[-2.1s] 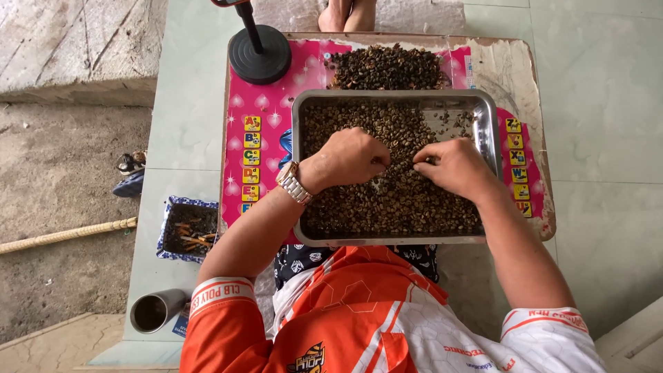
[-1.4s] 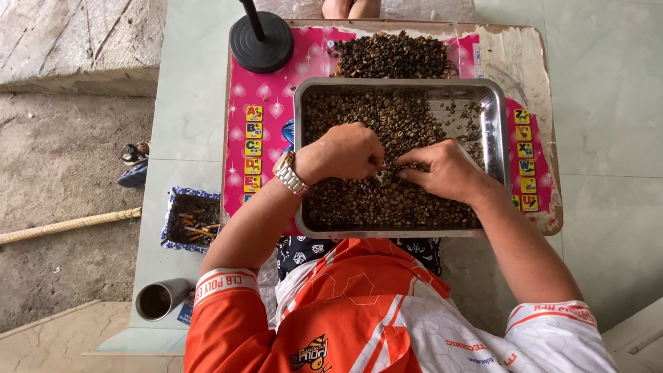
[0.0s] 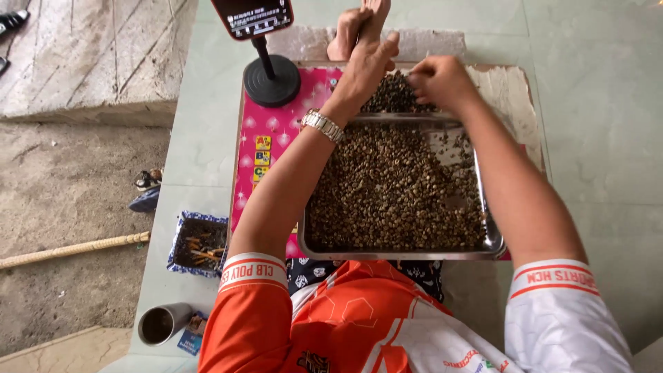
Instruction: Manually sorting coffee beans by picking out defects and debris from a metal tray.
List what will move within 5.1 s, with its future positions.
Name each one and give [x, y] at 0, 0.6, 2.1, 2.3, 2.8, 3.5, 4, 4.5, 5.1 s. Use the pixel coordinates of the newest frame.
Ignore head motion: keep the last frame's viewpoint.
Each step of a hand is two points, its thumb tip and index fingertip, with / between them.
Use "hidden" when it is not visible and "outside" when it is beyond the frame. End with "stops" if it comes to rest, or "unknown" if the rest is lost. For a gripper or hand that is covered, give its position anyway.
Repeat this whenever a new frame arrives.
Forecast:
left hand: [401, 35]/outside [356, 126]/[358, 120] [365, 158]/[363, 156] [361, 148]/[367, 146] [356, 158]/[352, 153] [359, 163]/[358, 159] [359, 165]/[360, 159] [366, 179]/[369, 174] [366, 184]/[371, 183]
right hand: [410, 80]/[412, 81] [367, 183]/[368, 166] [402, 164]/[396, 159] [399, 163]/[395, 160] [389, 179]/[389, 161] [419, 152]/[409, 146] [413, 165]/[411, 161] [436, 149]/[429, 150] [407, 176]/[404, 173]

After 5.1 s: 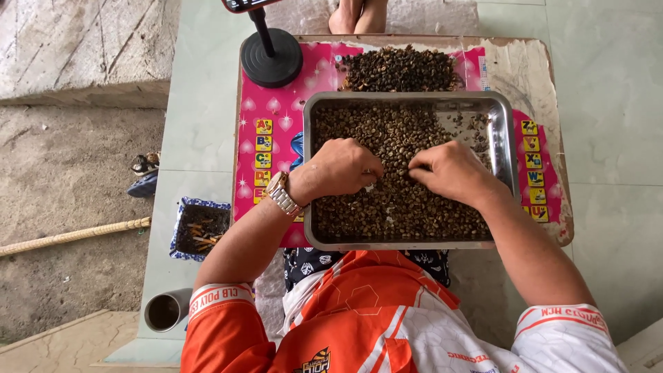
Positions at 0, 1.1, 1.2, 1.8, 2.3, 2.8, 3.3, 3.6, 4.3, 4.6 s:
left hand: [371, 178]/[377, 178] [340, 150]/[341, 149] [333, 151]/[334, 150] [368, 158]/[369, 160] [342, 155]/[344, 157] [359, 154]/[363, 153] [376, 161]/[379, 160] [370, 143]/[369, 145] [354, 140]/[349, 143] [345, 153]/[341, 150]
right hand: [414, 169]/[411, 166] [400, 167]/[399, 171] [398, 168]/[398, 170] [414, 147]/[406, 131] [402, 163]/[399, 154] [400, 167]/[389, 159] [421, 142]/[415, 142] [411, 142]/[402, 141] [394, 141]/[395, 141] [392, 143]/[390, 137]

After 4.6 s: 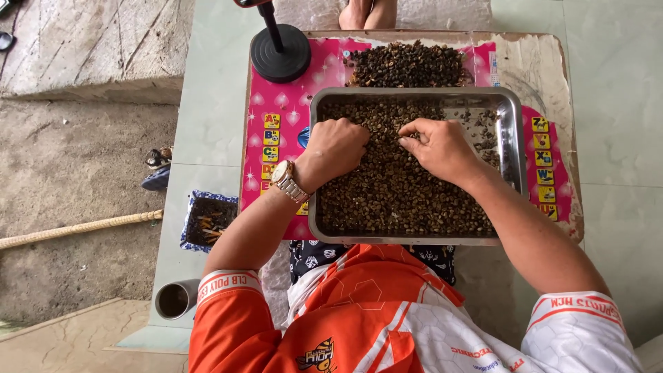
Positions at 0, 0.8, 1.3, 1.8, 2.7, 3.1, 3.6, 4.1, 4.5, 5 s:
left hand: [357, 151]/[353, 148] [375, 146]/[377, 147] [362, 112]/[376, 117] outside [365, 224]/[358, 215] [374, 157]/[372, 160] [381, 196]/[388, 195] [360, 147]/[368, 147] [392, 153]/[395, 142] [370, 151]/[374, 147]
right hand: [404, 141]/[402, 135] [406, 143]/[400, 137] [410, 140]/[401, 134] [451, 4]/[415, 32] [423, 238]/[421, 237] [442, 180]/[435, 173] [414, 191]/[410, 183] [442, 154]/[439, 144] [411, 151]/[413, 139] [412, 150]/[410, 143]

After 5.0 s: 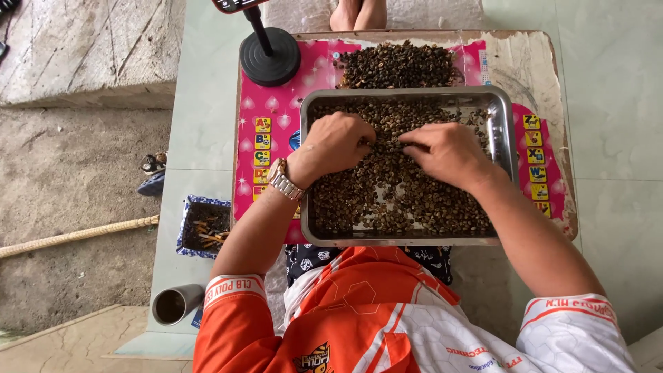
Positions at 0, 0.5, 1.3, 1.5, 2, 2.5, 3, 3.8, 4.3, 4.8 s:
left hand: [363, 148]/[368, 145] [371, 152]/[377, 152] [376, 165]/[376, 165] [381, 141]/[378, 147] [363, 154]/[363, 149] [382, 130]/[384, 131] [386, 126]/[383, 126] [374, 145]/[378, 141] [386, 130]/[380, 137] [388, 68]/[383, 79]
right hand: [406, 147]/[404, 140] [396, 159]/[390, 157] [399, 161]/[399, 156] [399, 150]/[399, 152] [411, 140]/[406, 134] [408, 142]/[406, 140] [424, 131]/[423, 125] [414, 142]/[420, 145] [405, 141]/[411, 151] [406, 156]/[407, 155]

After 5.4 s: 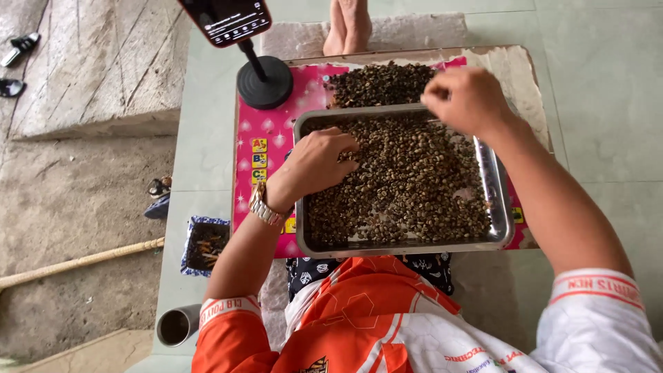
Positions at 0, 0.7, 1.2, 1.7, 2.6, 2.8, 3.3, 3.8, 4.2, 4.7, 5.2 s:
light brown coffee beans: [392, 181] [394, 185] [399, 188] [398, 188] [395, 187] [397, 188] [397, 193] [402, 191] [399, 186] [394, 190] [392, 194]
left hand: [355, 163]/[356, 148] [361, 196]/[365, 191] [365, 184]/[356, 181] [362, 185]/[354, 181] [359, 184]/[350, 180] [362, 183]/[354, 180] [365, 169]/[363, 169] [398, 171]/[396, 170] [377, 165]/[380, 162] [355, 155]/[362, 163] [361, 182]/[361, 182]
right hand: [429, 95]/[430, 96] [427, 190]/[420, 183] [442, 147]/[437, 141] [433, 154]/[427, 147] [420, 164]/[417, 160] [414, 166]/[414, 164] [432, 160]/[428, 169] [430, 155]/[423, 158] [422, 164]/[416, 161] [403, 167]/[405, 167] [396, 175]/[393, 175]

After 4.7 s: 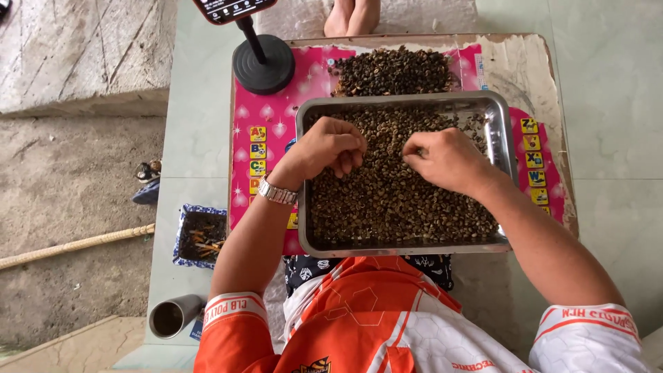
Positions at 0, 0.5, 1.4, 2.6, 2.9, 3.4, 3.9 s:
left hand: [356, 144]/[363, 152] [361, 171]/[361, 171] [344, 174]/[343, 170] [366, 203]/[359, 197] [366, 190]/[364, 187] [362, 177]/[364, 176] [370, 198]/[373, 194]
right hand: [405, 156]/[407, 157] [397, 164]/[394, 164] [440, 160]/[438, 151] [443, 209]/[444, 209] [437, 171]/[431, 164] [428, 187]/[425, 182] [406, 188]/[400, 182]

